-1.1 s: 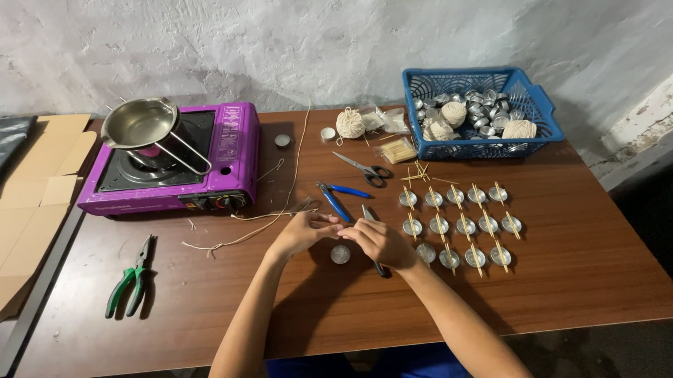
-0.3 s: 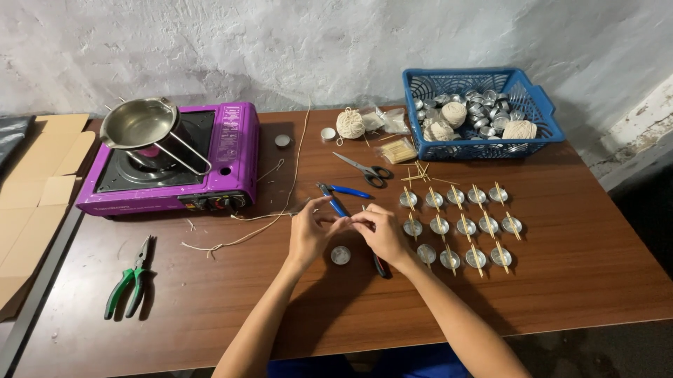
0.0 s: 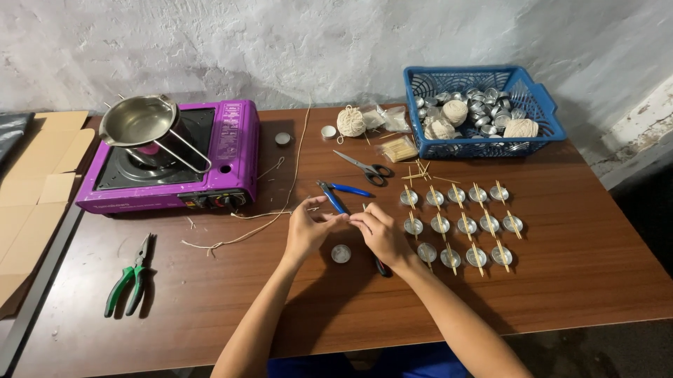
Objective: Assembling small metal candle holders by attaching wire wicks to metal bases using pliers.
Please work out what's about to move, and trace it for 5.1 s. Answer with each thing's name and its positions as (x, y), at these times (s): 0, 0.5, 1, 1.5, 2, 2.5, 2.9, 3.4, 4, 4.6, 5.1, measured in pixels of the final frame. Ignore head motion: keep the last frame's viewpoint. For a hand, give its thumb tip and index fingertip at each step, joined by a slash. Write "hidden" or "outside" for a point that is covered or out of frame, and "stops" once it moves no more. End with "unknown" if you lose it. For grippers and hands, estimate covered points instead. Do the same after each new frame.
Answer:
short waxed wick: (355, 213) (355, 214) (351, 215) (350, 214) (343, 208) (341, 207) (345, 210) (346, 213) (344, 214) (347, 209) (346, 208)
left hand: (347, 219)/(326, 201) (352, 218)/(330, 203) (353, 219)/(331, 199) (347, 216)/(331, 198) (343, 206)/(343, 206) (345, 211)/(348, 204) (348, 215)/(344, 207) (347, 217)/(337, 209) (347, 218)/(337, 205) (349, 214)/(343, 206) (349, 209)/(350, 207)
right hand: (353, 220)/(351, 220) (354, 216)/(352, 220) (352, 219)/(352, 217) (351, 218)/(349, 216) (347, 220)/(351, 208) (370, 263)/(387, 253) (378, 256)/(388, 262) (382, 256)/(383, 264) (379, 254)/(376, 256) (371, 245)/(369, 249) (366, 241)/(368, 243)

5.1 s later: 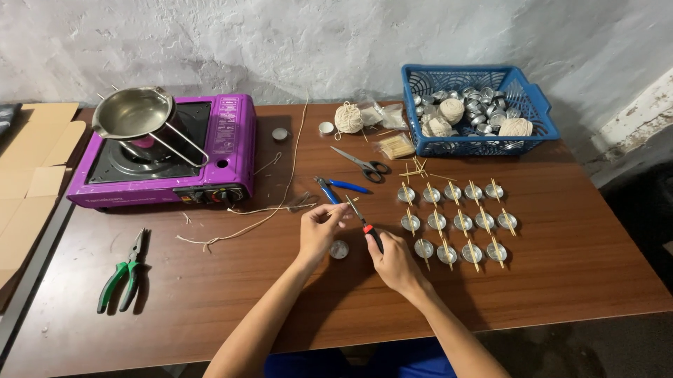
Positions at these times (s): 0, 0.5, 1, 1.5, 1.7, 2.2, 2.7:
right hand: (366, 237)/(368, 239) (366, 243)/(373, 249) (363, 241)/(372, 247) (366, 242)/(374, 251) (364, 242)/(372, 247) (364, 241)/(369, 248) (363, 241)/(366, 252)

